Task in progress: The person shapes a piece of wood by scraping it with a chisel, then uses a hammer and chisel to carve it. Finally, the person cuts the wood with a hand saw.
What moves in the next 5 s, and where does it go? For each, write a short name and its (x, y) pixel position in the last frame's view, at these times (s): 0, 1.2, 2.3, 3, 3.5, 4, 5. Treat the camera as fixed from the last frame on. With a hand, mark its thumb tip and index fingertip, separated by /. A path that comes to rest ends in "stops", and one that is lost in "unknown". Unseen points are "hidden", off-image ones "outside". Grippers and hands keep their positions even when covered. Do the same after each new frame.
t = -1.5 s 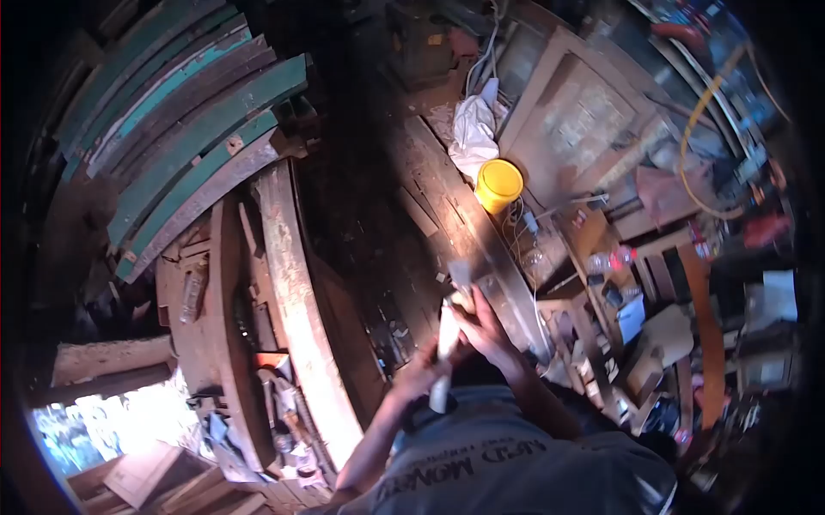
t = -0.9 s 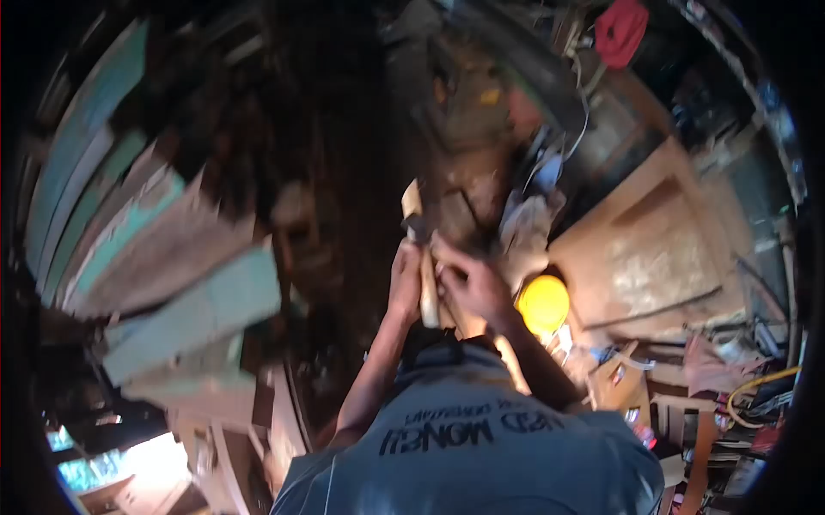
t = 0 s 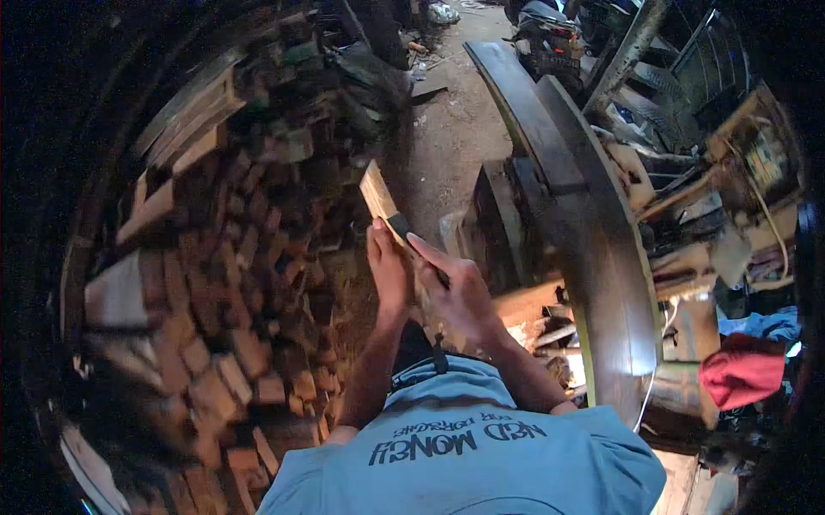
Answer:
pale wooden stick with angled tip: (398, 237) outside outside outside outside outside outside
flat-bladed chisel: (419, 250) outside outside outside outside outside outside
left hand: (380, 226)/(395, 232) outside outside outside outside outside outside
right hand: (423, 268)/(417, 238) outside outside outside outside outside outside

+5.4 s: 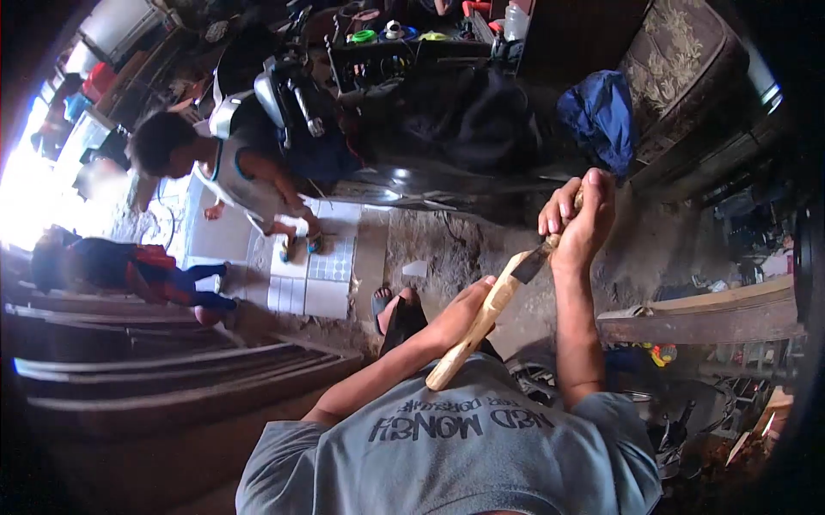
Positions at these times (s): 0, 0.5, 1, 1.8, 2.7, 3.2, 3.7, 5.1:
pale wooden stick with angled tip: (482, 321) (350, 215) (271, 127) (161, 86) (155, 70) (161, 56) (159, 53) (166, 97)
flat-bladed chisel: (549, 243) (380, 97) (304, 47) (171, 54) (157, 39) (170, 35) (166, 31) hidden
left hand: (489, 278)/(502, 300) (359, 166)/(389, 193) (281, 97)/(311, 119) (158, 72)/(174, 74) (159, 62)/(165, 67) (169, 45)/(171, 51) (166, 43)/(165, 48) (205, 96)/(208, 93)
right hand: (594, 171)/(581, 178) (438, 15)/(446, 30) outside/(343, 4) (168, 22)/(182, 17) (164, 27)/(168, 28) (178, 13)/(176, 19) (171, 13)/(171, 17) (165, 84)/(163, 87)

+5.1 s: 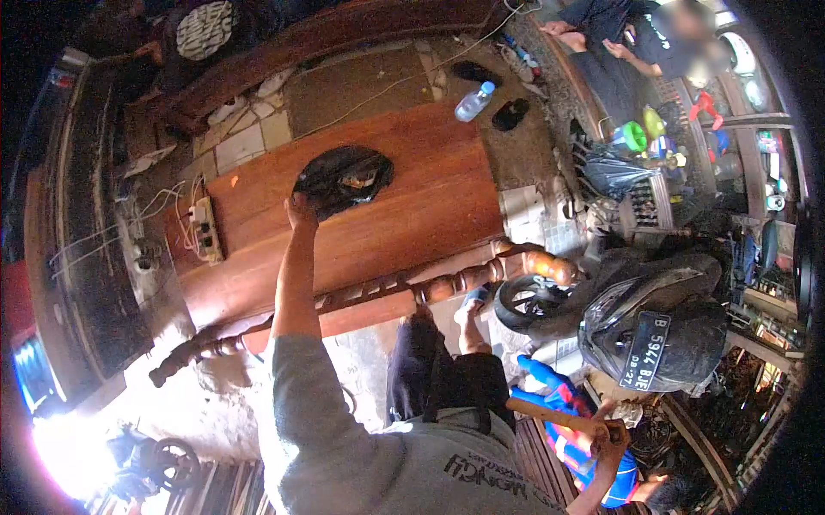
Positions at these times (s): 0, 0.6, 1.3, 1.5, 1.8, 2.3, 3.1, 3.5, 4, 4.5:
pale wooden stick with angled tip: (562, 420) (555, 409) (577, 457) (581, 471) (579, 475) (582, 447) (585, 427) (563, 440) (580, 474) (583, 484)
flat-bladed chisel: hidden hidden (649, 479) (645, 478) (644, 484) (647, 427) (675, 452) (657, 465) (647, 482) (639, 489)
left hand: (310, 209)/(307, 197) (370, 215)/(375, 204) (599, 436)/(581, 453) (603, 455)/(580, 466) (600, 461)/(581, 468) (593, 427)/(585, 448) (602, 407)/(580, 434) (580, 428)/(559, 440) (596, 462)/(577, 474) (600, 471)/(583, 483)
right hand: (600, 426)/(605, 430) (594, 418)/(601, 414) (693, 460)/(677, 463) (690, 460)/(677, 462) (690, 463)/(676, 468) (695, 394)/(691, 382) (719, 434)/(707, 437) (703, 448)/(691, 452) (681, 472)/(669, 475) (678, 475)/(667, 477)

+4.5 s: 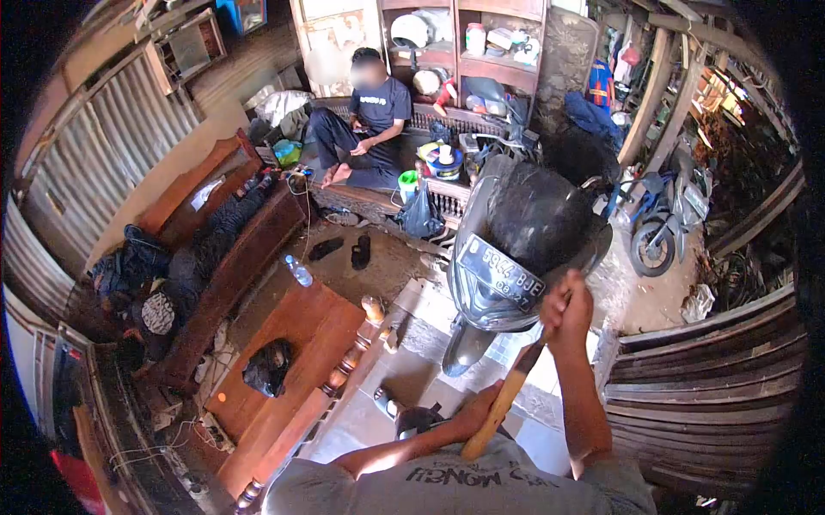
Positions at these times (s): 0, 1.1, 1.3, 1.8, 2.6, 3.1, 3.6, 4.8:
pale wooden stick with angled tip: (500, 404) (490, 401) (493, 400) (491, 407) (493, 402) (501, 404) (476, 400) (377, 370)
flat-bladed chisel: (543, 339) (540, 329) (542, 328) (543, 337) (544, 334) (543, 347) (522, 340) (398, 310)
left hand: (496, 377)/(506, 404) (485, 377)/(494, 400) (486, 379)/(496, 401) (490, 382)/(498, 405) (489, 378)/(495, 403) (495, 386)/(497, 389) (471, 378)/(475, 389) (365, 353)/(373, 364)
right hand: (573, 268)/(565, 288) (579, 258)/(570, 277) (581, 257)/(572, 276) (584, 266)/(575, 285) (580, 267)/(570, 286) (582, 275)/(573, 298) (563, 264)/(554, 285) (442, 238)/(427, 259)

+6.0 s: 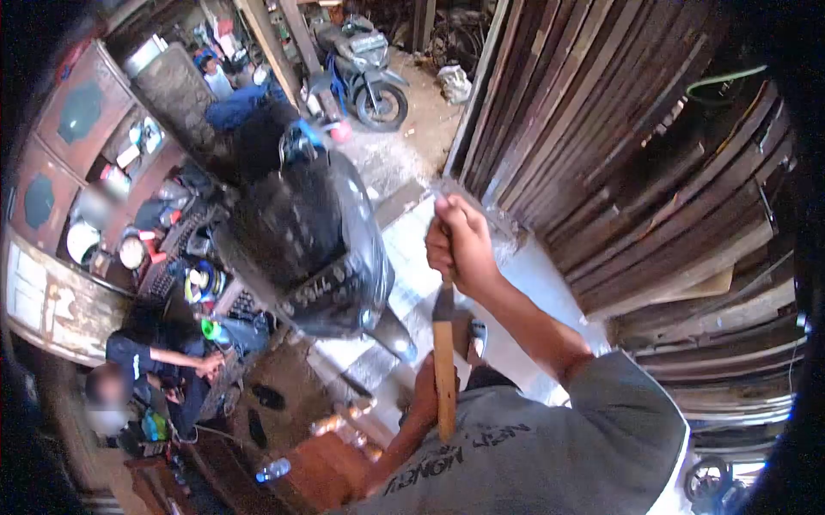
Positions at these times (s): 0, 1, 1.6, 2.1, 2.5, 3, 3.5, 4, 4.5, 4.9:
pale wooden stick with angled tip: (445, 370) (429, 71) (428, 35) (440, 26) (427, 16) (417, 7) outside outside outside outside
flat-bladed chisel: (446, 281) (441, 63) (435, 26) (442, 19) (430, 9) (417, 0) outside outside outside outside
left hand: (425, 355)/(447, 367) (424, 66)/(429, 71) (423, 32)/(430, 37) (436, 23)/(439, 29) (423, 13)/(427, 18) (412, 4)/(413, 11) outside/(395, 1) outside outside outside
right hand: (437, 206)/(442, 221) (446, 70)/(443, 65) (437, 29)/(438, 27) (441, 20)/(443, 20) (430, 10)/(431, 11) outside/(418, 0) outside outside outside outside

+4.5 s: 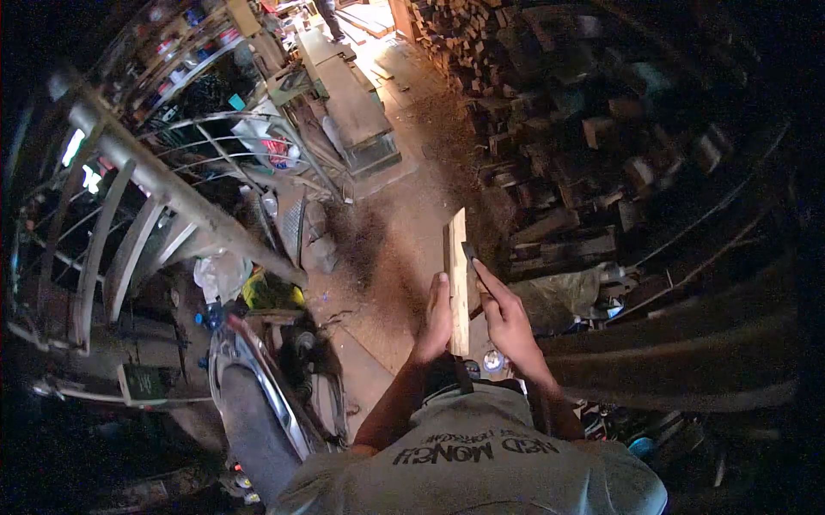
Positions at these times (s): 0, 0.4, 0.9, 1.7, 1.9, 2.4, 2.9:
pale wooden stick with angled tip: (458, 283) (434, 141) (413, 77) (401, 34) (392, 20) (376, 8) (371, 0)
flat-bladed chisel: (476, 268) (441, 111) (417, 59) (404, 16) (394, 5) outside outside
left hand: (435, 275)/(457, 292) (419, 132)/(432, 138) (406, 71)/(409, 76) (403, 37)/(396, 34) (390, 21)/(385, 22) (370, 6)/(373, 10) outside/(367, 3)
right hand: (486, 298)/(479, 265) (447, 131)/(442, 107) (420, 64)/(417, 55) (407, 17)/(403, 17) (397, 6)/(393, 5) outside outside

